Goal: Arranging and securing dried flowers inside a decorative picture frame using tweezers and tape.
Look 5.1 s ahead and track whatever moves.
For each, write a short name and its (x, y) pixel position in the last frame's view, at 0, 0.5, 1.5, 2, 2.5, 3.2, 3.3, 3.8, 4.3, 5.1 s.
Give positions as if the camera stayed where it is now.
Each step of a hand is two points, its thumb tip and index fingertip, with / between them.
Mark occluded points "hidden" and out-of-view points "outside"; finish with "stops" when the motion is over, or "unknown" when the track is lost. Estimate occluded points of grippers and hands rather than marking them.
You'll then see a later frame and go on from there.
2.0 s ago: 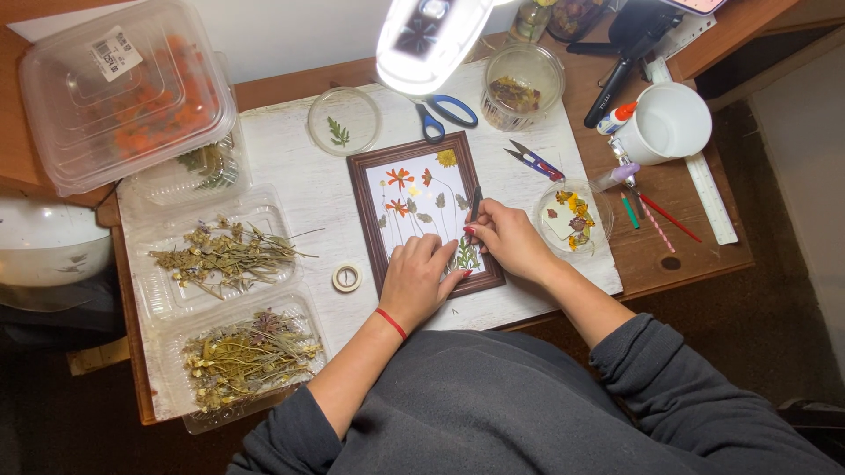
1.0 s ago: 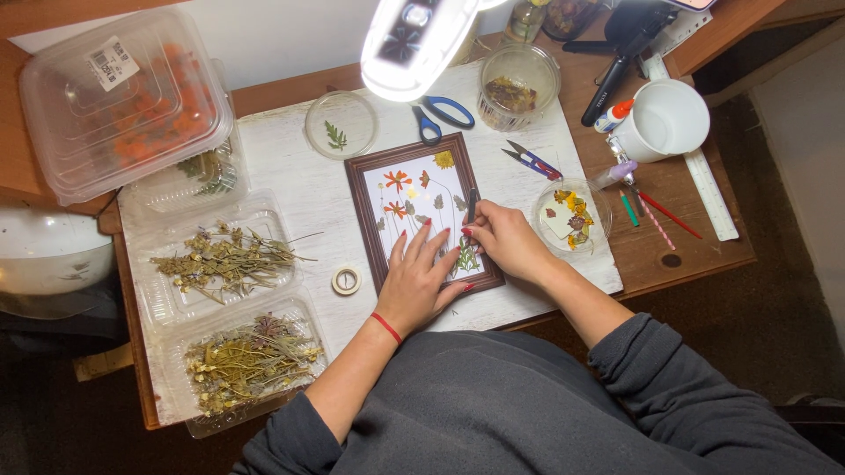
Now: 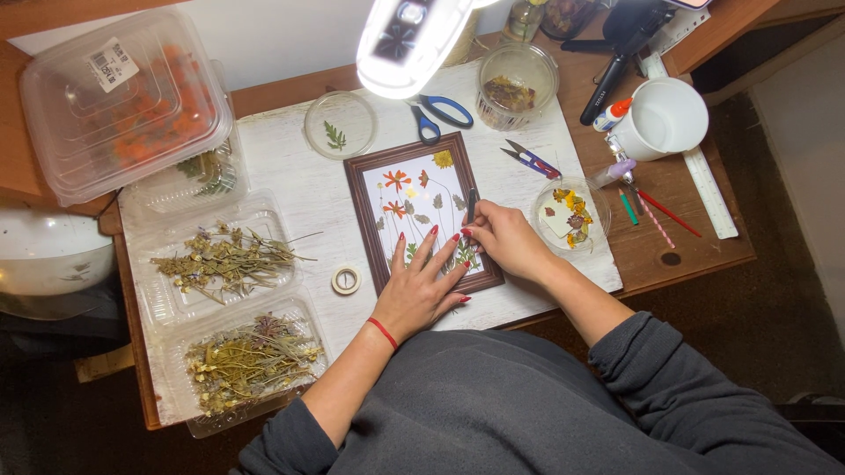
metal tweezers: (470, 214) (478, 209) (484, 249) hidden hidden hidden hidden hidden hidden hidden
left hand: (466, 301)/(463, 264) (466, 301)/(464, 265) (466, 301)/(459, 270) (467, 301)/(459, 271) (467, 301)/(461, 268) (466, 303)/(464, 266) (466, 303)/(464, 267) (430, 309)/(415, 267) (407, 320)/(384, 279) (396, 318)/(375, 282)
right hand: (468, 229)/(476, 229) (476, 223)/(475, 216) (476, 285)/(463, 248) (474, 282)/(463, 249) (470, 274)/(461, 247) (475, 268)/(462, 244) (476, 269)/(462, 245) (475, 274)/(458, 247) (473, 273)/(459, 249) (479, 284)/(462, 258)

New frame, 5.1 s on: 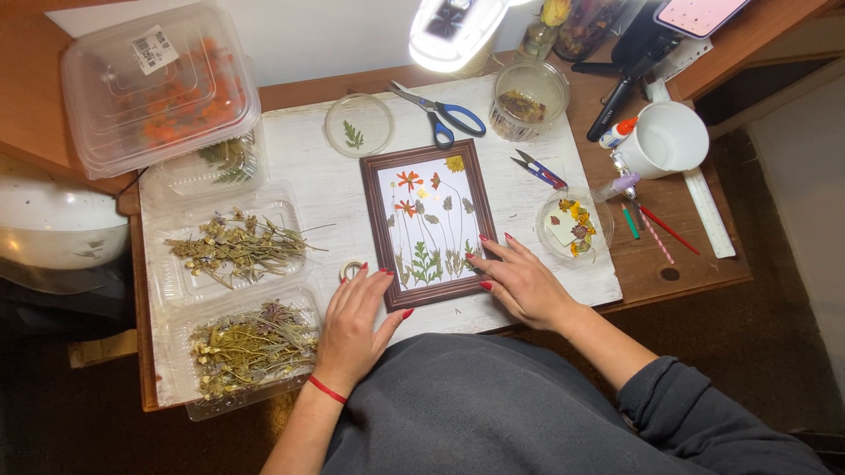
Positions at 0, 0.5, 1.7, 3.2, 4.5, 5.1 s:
metal tweezers: hidden hidden (522, 244) (449, 296) hidden (503, 168)
small roll of white tape: (353, 272) (353, 272) (356, 273) (423, 318) (429, 323) (424, 318)
left hand: (405, 311)/(386, 274) (465, 308)/(469, 263) (360, 297)/(354, 279) (432, 343)/(424, 297) (437, 338)/(432, 311) (434, 334)/(431, 304)
right hand: (487, 283)/(472, 257) (500, 279)/(486, 255) (523, 238)/(515, 252) (445, 329)/(435, 297) (531, 157)/(531, 155) (508, 170)/(512, 168)

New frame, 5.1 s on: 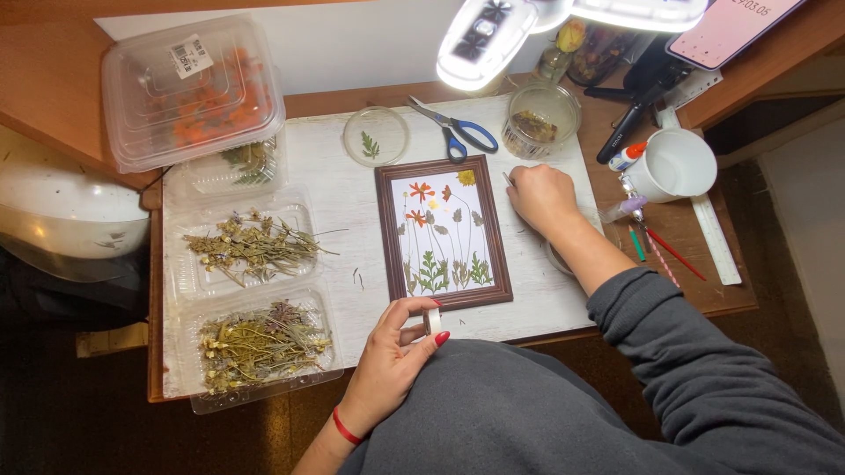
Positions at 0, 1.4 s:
right hand: (515, 186)/(519, 185) (463, 299)/(468, 289)

